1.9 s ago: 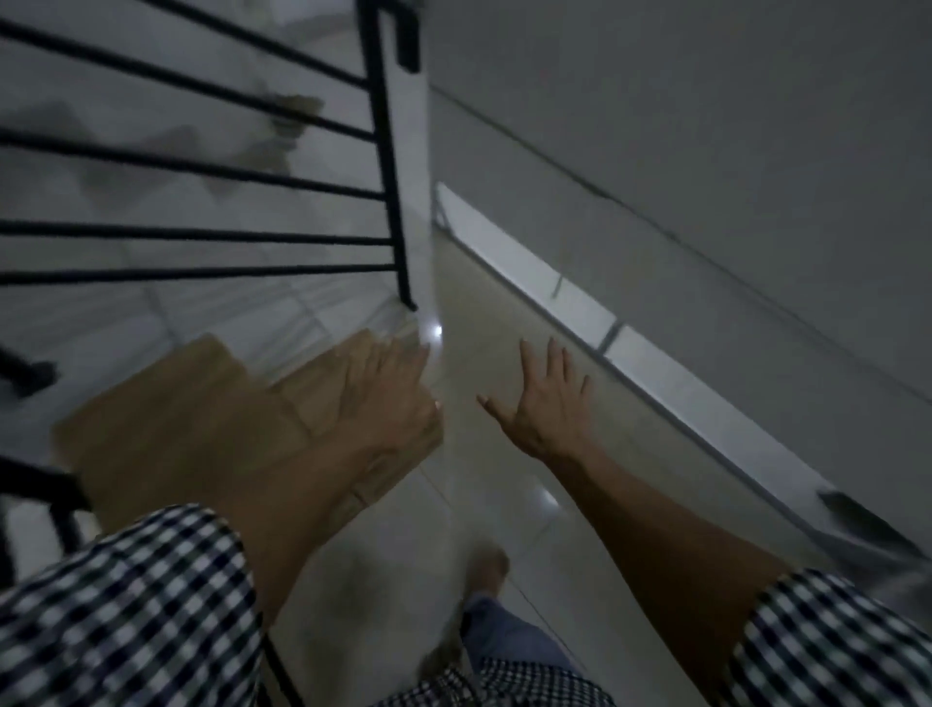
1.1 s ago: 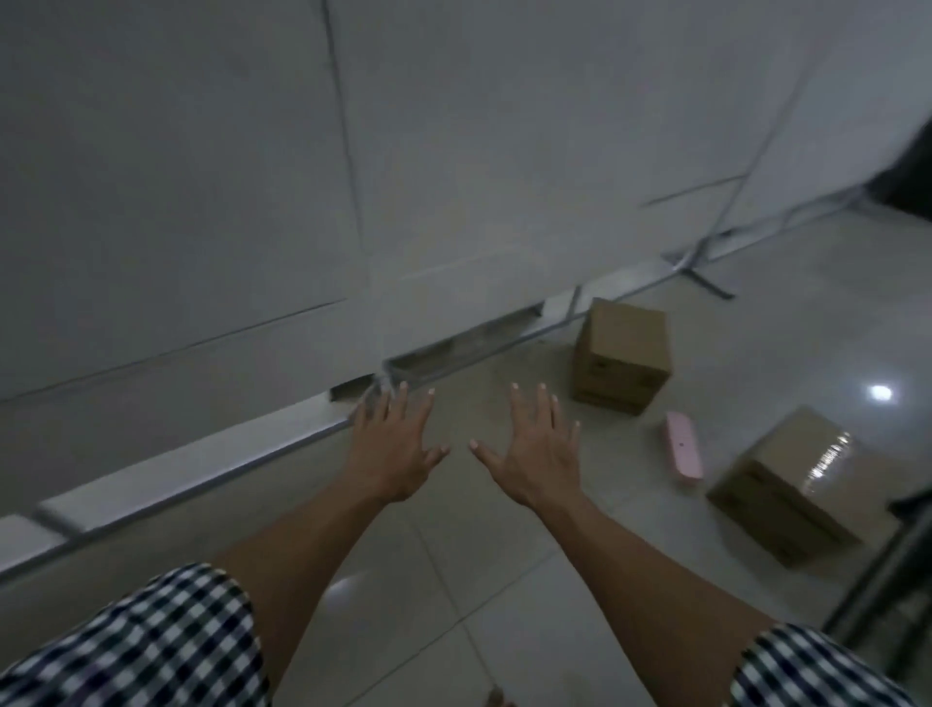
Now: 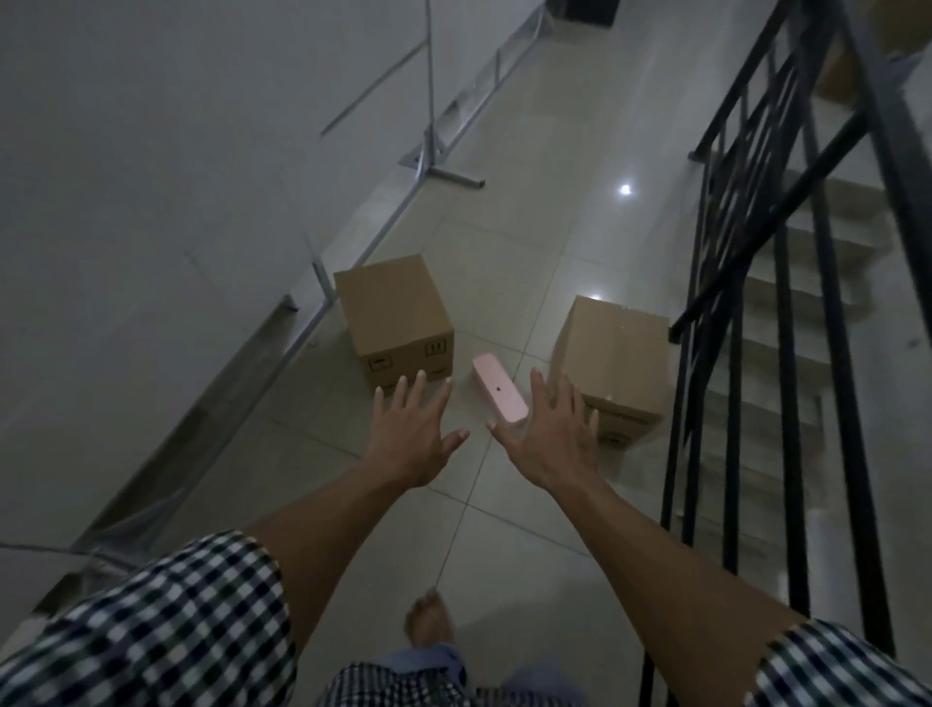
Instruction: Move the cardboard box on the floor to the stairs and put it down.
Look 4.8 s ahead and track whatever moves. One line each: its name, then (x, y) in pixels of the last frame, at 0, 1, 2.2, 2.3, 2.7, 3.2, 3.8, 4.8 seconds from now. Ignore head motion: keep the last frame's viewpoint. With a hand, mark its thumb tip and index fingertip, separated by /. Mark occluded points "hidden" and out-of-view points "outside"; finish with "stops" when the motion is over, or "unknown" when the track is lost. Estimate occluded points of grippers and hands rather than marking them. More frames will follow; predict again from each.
taped brown cardboard box: (396, 321) (396, 321) (396, 319) (396, 319) (388, 292) (348, 247) (188, 391) outside
left hand: (468, 421)/(447, 371) (383, 279)/(362, 268) (372, 315)/(349, 316) (372, 315)/(351, 315) (362, 285)/(337, 287) (320, 235)/(283, 245) (153, 425)/(84, 454) unknown
right hand: (488, 416)/(540, 365) (415, 268)/(435, 247) (414, 303)/(435, 286) (415, 303)/(435, 286) (410, 269)/(429, 252) (382, 203)/(393, 182) (216, 317)/(196, 273) outside

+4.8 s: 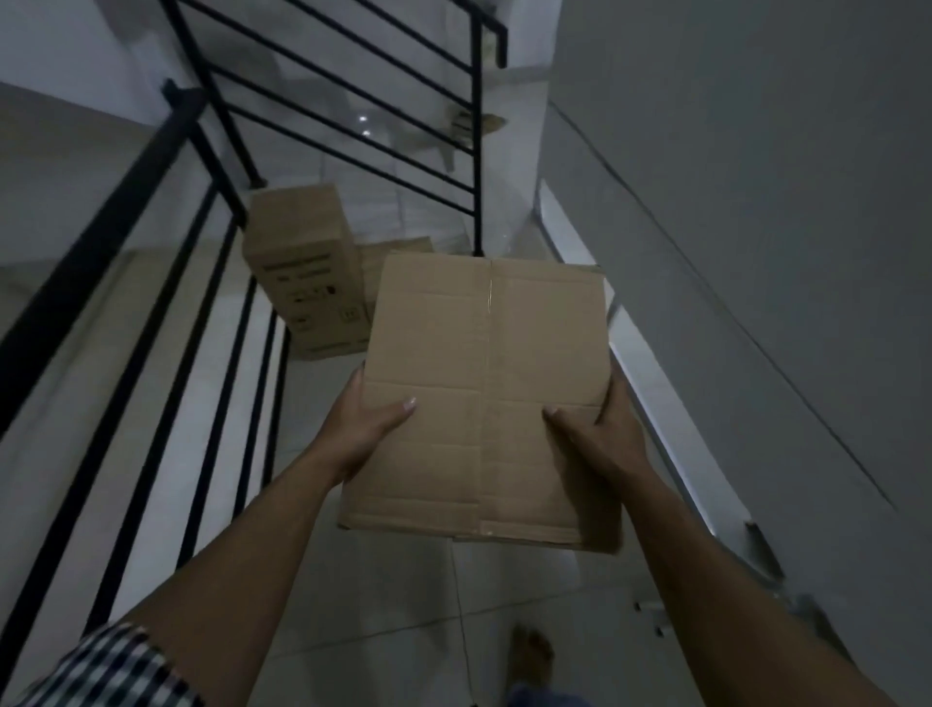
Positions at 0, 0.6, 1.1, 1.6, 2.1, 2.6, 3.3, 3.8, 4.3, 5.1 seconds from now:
taped brown cardboard box: (488, 396) (427, 283) (405, 223) (411, 199) (405, 213) (399, 213) (398, 209) (389, 206) stops
left hand: (416, 401)/(394, 364) (376, 284)/(354, 266) (359, 216)/(346, 205) (379, 197)/(362, 196) (380, 218)/(360, 218) (387, 221)/(371, 207) (394, 249)/(383, 227) (383, 245)/(373, 221) (365, 249)/(358, 217) (295, 234)/(267, 250)
right hand: (547, 409)/(600, 364) (469, 278)/(502, 250) (438, 217)/(469, 204) (439, 191)/(463, 181) (429, 206)/(446, 200) (418, 208)/(439, 199) (410, 229)/(432, 214) (399, 224)/(421, 208) (398, 226)/(418, 208) (318, 242)/(318, 221)

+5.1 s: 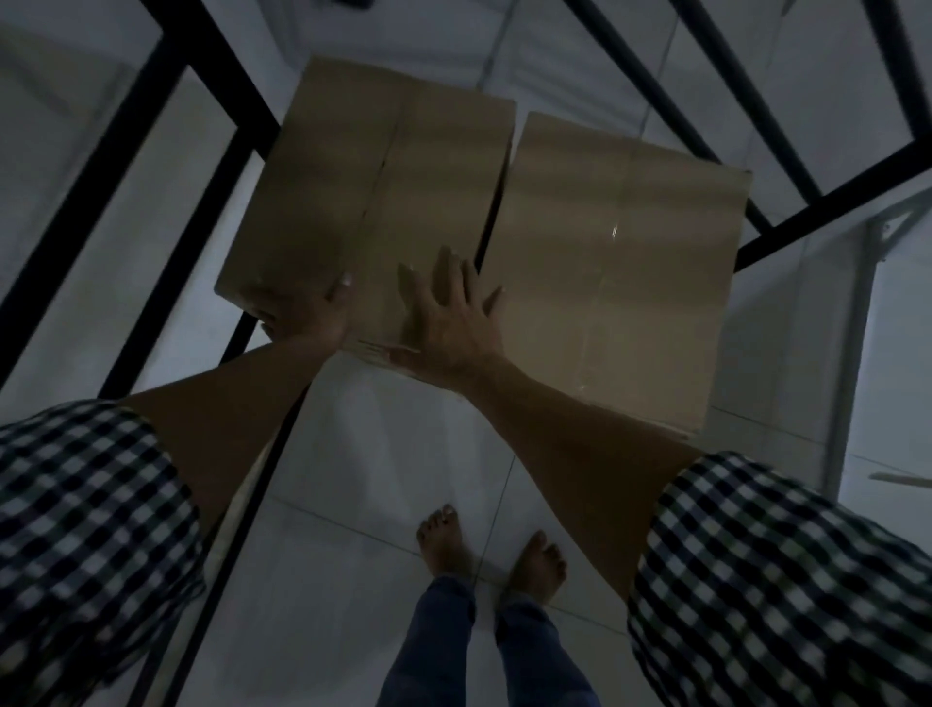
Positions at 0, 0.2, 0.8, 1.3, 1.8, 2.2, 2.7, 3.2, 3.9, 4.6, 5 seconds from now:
taped brown cardboard box: (609, 270) (609, 270) (609, 270) (590, 272) (575, 270) (581, 258) stops
left hand: (345, 275)/(275, 285) (349, 282)/(294, 288) (470, 309)/(438, 257) (540, 333)/(522, 280) (538, 325)/(521, 272) (715, 381)/(706, 296) outside unknown
right hand: (382, 352)/(409, 264) (397, 330)/(410, 272) (475, 311)/(510, 262) (624, 346)/(700, 320) (619, 347)/(693, 319) (805, 394)/(925, 365) outside unknown

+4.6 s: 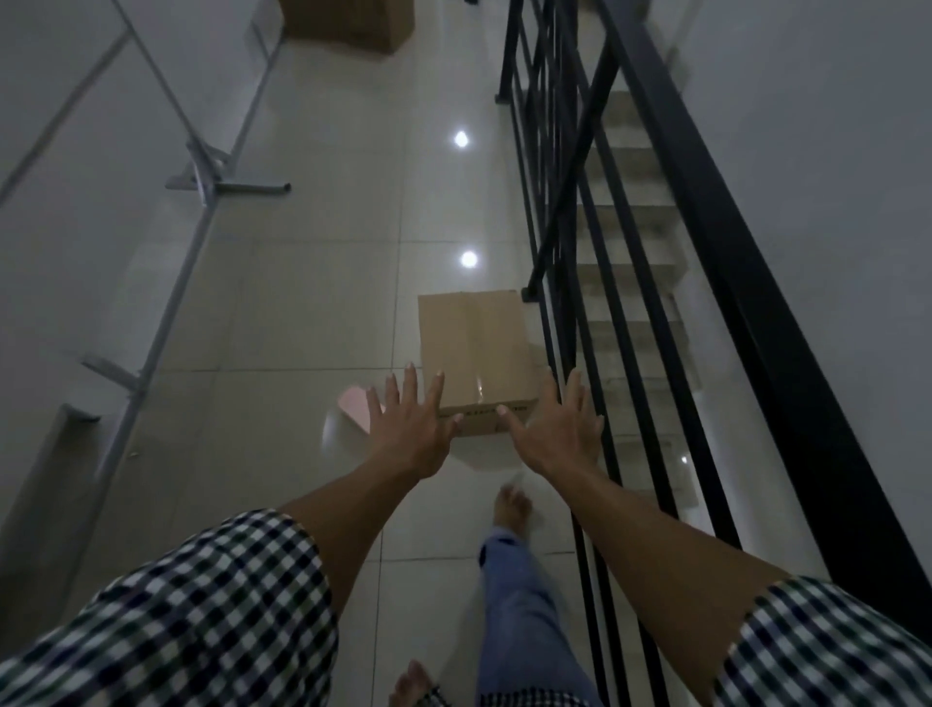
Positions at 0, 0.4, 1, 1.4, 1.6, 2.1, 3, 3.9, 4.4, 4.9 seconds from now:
brown cardboard box with quantity print: (476, 357) (476, 357) (474, 365) (476, 361) (475, 346) (392, 324) outside hidden hidden hidden
left hand: (460, 409)/(435, 365) (449, 354)/(424, 337) (443, 355)/(417, 350) (445, 352)/(419, 345) (442, 335)/(412, 331) (345, 349)/(299, 348) unknown
right hand: (500, 406)/(552, 368) (504, 349)/(533, 329) (502, 349)/(527, 347) (503, 342)/(527, 340) (507, 323)/(533, 319) (439, 283)/(462, 265) outside unknown

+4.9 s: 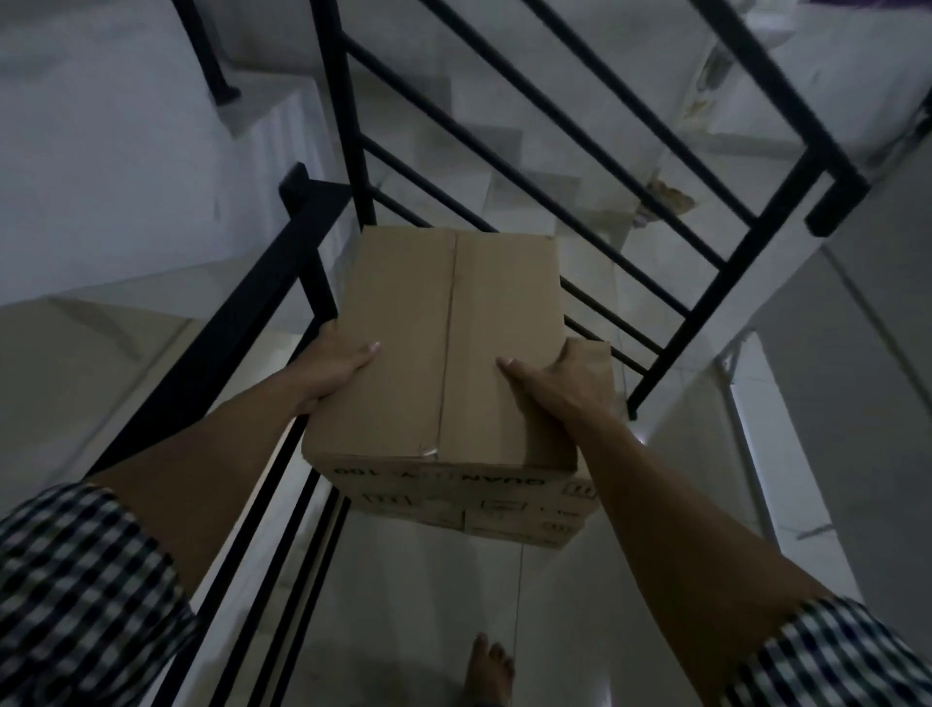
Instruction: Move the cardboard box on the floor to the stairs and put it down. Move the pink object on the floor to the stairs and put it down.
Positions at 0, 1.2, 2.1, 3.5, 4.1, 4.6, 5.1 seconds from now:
brown cardboard box with quantity print: (447, 357) (421, 313) (386, 286) (401, 292) (406, 290) (406, 290) hidden
left hand: (385, 337)/(356, 318) (400, 410)/(400, 328) (355, 371)/(361, 298) (370, 379)/(374, 304) (458, 352)/(457, 306) outside/(851, 687) unknown
right hand: (501, 355)/(546, 347) (434, 401)/(463, 326) (387, 373)/(420, 307) (409, 378)/(439, 310) (451, 354)/(503, 310) outside unknown

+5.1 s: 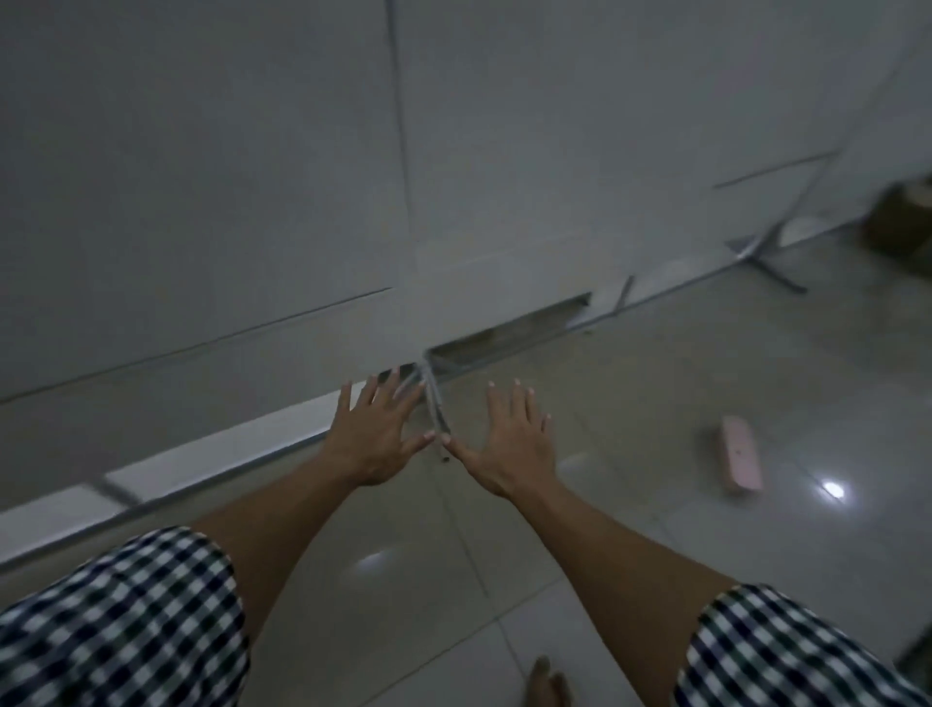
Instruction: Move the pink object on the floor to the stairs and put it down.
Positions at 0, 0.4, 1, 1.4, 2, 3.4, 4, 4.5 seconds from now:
pink oblong plastic case: (740, 453) (740, 453) (740, 453) (740, 453) (740, 453) (801, 323) (617, 326) (411, 454)
left hand: (435, 426)/(421, 376) (682, 371)/(671, 333) (794, 349)/(797, 328) (804, 371)/(803, 356) (715, 430)/(751, 423) (786, 307)/(762, 287) (572, 327)/(550, 338) (383, 470)/(347, 503)
right hand: (442, 432)/(496, 378) (689, 373)/(738, 359) (810, 362)/(871, 377) (822, 388)/(863, 405) (729, 444)/(764, 454) (823, 361)/(826, 333) (674, 344)/(645, 307) (483, 458)/(444, 411)

